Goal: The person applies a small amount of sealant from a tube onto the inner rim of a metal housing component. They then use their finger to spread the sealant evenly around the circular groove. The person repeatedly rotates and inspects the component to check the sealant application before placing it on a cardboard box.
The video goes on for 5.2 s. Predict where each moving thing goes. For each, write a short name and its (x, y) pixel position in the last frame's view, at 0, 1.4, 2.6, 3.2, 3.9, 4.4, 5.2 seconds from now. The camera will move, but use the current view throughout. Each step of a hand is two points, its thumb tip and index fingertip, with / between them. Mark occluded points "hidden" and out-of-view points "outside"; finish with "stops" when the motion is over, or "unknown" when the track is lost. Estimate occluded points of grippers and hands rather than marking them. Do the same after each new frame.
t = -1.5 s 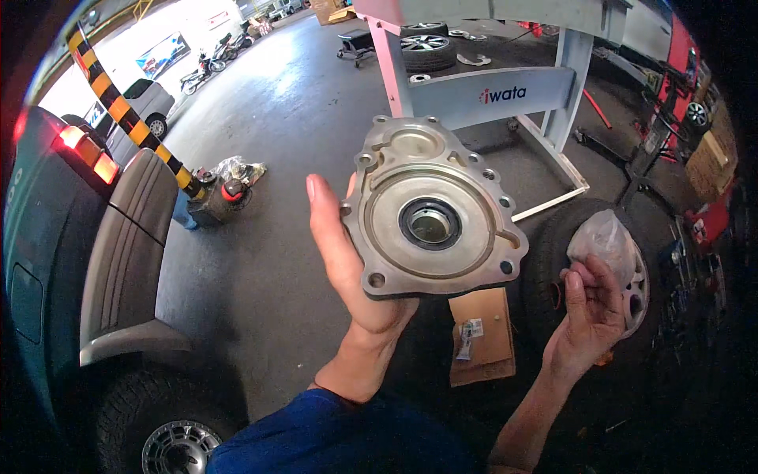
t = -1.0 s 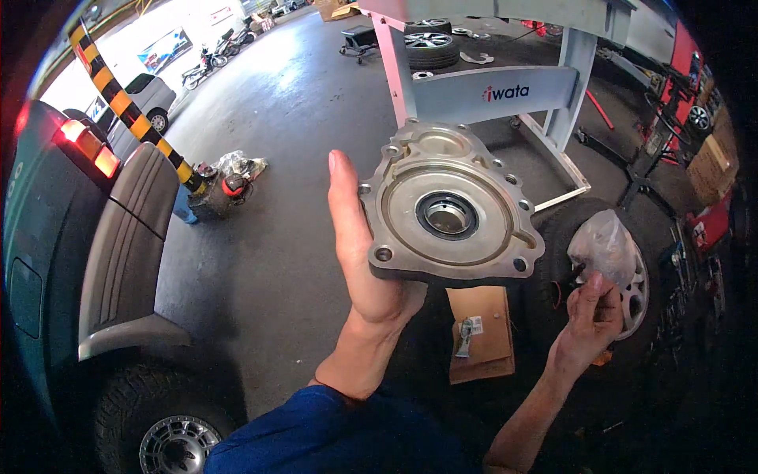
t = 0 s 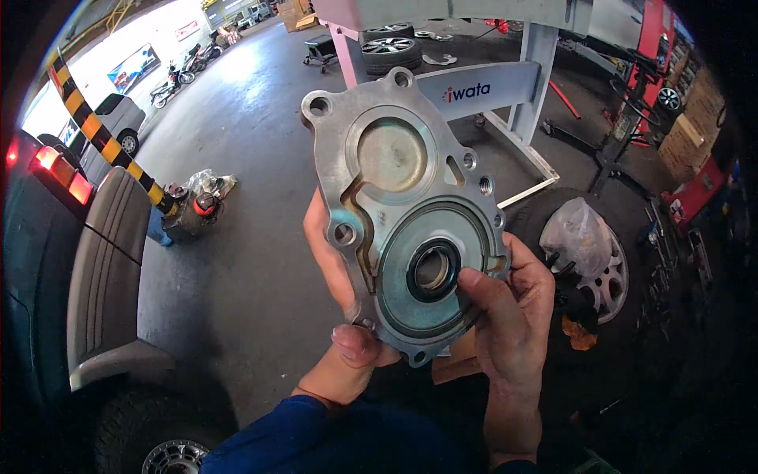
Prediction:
silver metal housing cover with black seal: (415, 219) (423, 222) (409, 184) (352, 177) (356, 182) (366, 182) (385, 185)
left hand: (383, 283)/(330, 190) (423, 252)/(343, 182) (409, 233)/(358, 145) (374, 208)/(287, 150) (384, 216)/(291, 156) (394, 216)/(303, 155) (367, 227)/(338, 142)
right hand: (469, 270)/(467, 236) (470, 286)/(470, 243) (476, 228)/(483, 191) (430, 211)/(452, 178) (428, 218)/(450, 191) (434, 222)/(461, 199) (452, 214)/(450, 179)

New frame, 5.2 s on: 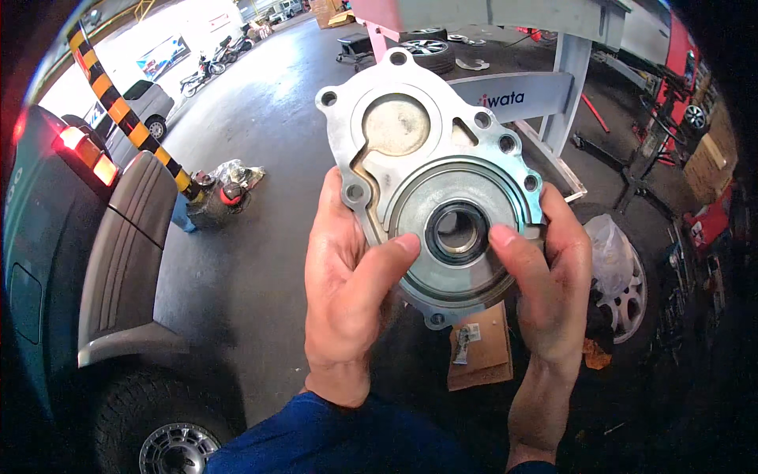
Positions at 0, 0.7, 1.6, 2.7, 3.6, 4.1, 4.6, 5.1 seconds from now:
silver metal housing cover with black seal: (435, 192) (438, 191) (451, 194) (442, 203) (445, 220) (454, 224) stops
left hand: (416, 233)/(389, 145) (432, 237)/(402, 143) (319, 214)/(380, 128) (275, 222)/(360, 132) (329, 171)/(418, 145) (347, 171)/(429, 158) (357, 179)/(434, 165) (362, 176)/(441, 169)
right hand: (497, 226)/(497, 190) (493, 243)/(493, 187) (521, 235)/(494, 189) (578, 213)/(499, 205) (490, 357)/(501, 220) (460, 348)/(477, 223) (419, 355)/(447, 238) (442, 375)/(459, 284)

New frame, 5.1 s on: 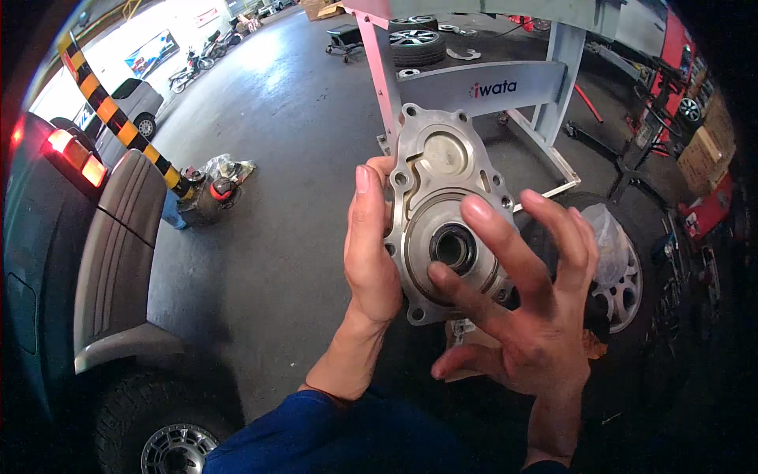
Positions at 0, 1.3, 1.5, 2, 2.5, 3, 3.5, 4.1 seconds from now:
silver metal housing cover with black seal: (448, 218) (464, 189) (490, 187) (531, 222) (484, 192) (507, 195) (521, 210) (507, 209)
left hand: (344, 167)/(428, 157) (469, 297)/(419, 171) (477, 317)/(426, 161) (496, 372)/(493, 224) (444, 363)/(451, 177) (473, 359)/(473, 197) (482, 363)/(489, 210) (478, 338)/(486, 203)
right hand: (435, 372)/(450, 277) (480, 379)/(598, 185) (461, 369)/(610, 196) (472, 368)/(583, 209) (469, 372)/(536, 313) (464, 375)/(501, 304) (450, 415)/(506, 272) (655, 362)/(564, 217)

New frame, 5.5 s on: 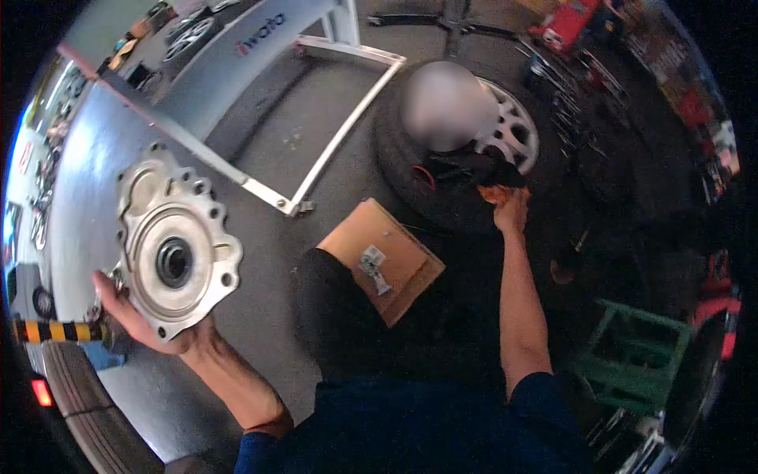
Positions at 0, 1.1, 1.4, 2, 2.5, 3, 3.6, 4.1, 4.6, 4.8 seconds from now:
silver metal housing cover with black seal: (174, 243) (157, 237) (206, 229) (221, 250) (237, 234) (252, 214) (242, 210) (233, 205) (176, 299) (175, 330)
left hand: (108, 294)/(114, 254) (88, 244)/(118, 192) (110, 203)/(168, 169) (128, 182)/(196, 151) (142, 152)/(242, 143) (175, 156)/(239, 171) (199, 188)/(225, 141) (246, 288)/(203, 147) (181, 367)/(133, 212) (152, 369)/(121, 230)
right hand: (502, 200)/(506, 189) (512, 190)/(516, 189) (438, 153)/(369, 114) (338, 209)/(225, 249) (339, 219)/(254, 219) (378, 268)/(288, 228) (389, 301)/(283, 245) (380, 357)/(275, 281) (343, 411)/(217, 304) (331, 432)/(204, 319)

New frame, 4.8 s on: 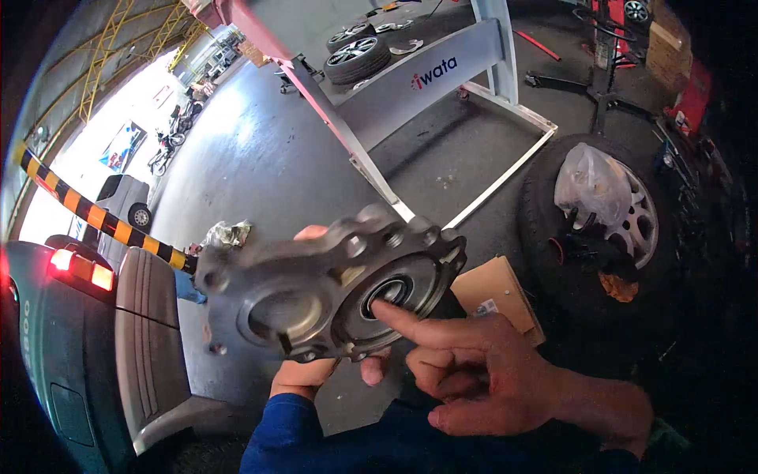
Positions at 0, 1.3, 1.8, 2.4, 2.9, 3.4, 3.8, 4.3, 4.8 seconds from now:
silver metal housing cover with black seal: (343, 294) (327, 234) (376, 229) (388, 239) (340, 202) (323, 209) (331, 216) (336, 216) (358, 255)
left hand: (310, 313)/(319, 199) (261, 282)/(314, 210) (287, 256)/(353, 202) (283, 264)/(363, 208) (273, 218)/(367, 171) (299, 224)/(317, 191) (321, 227)/(331, 205) (297, 234)/(365, 189) (309, 324)/(333, 247)
right hand: (434, 415)/(385, 294) (624, 264)/(617, 244) (607, 288)/(620, 283) (618, 291)/(628, 284) (622, 290)/(637, 286) (618, 293)/(628, 288) (621, 292)/(630, 285) (620, 292)/(629, 285) (624, 294)/(636, 289)

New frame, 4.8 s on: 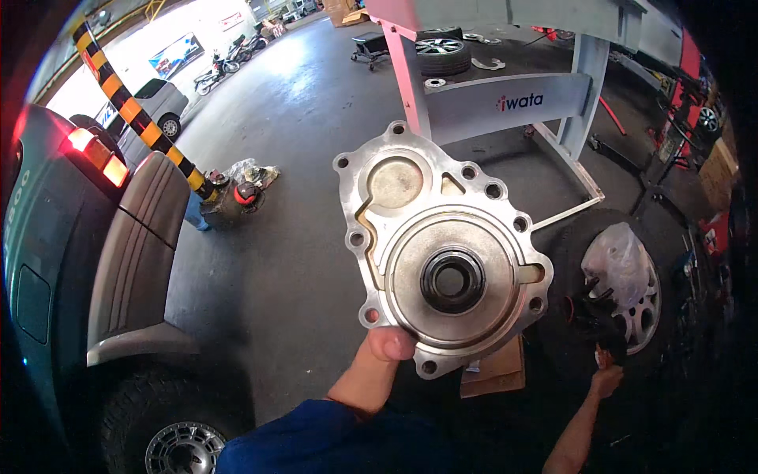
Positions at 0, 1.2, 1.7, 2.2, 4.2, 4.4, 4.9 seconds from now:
silver metal housing cover with black seal: (438, 251) (422, 243) (422, 244) (531, 265) (417, 245) (424, 240) (460, 193)
left hand: (369, 307)/(405, 233) (274, 285)/(378, 208) (292, 320)/(380, 231) (487, 304)/(504, 235) (423, 304)/(446, 232) (434, 300)/(457, 233) (475, 243)/(485, 197)
right hand: (606, 370)/(617, 369) (606, 367)/(618, 365) (603, 370)/(619, 364) (610, 281)/(604, 248) (638, 446)/(616, 176) (673, 378)/(606, 172) (603, 188)/(588, 135)

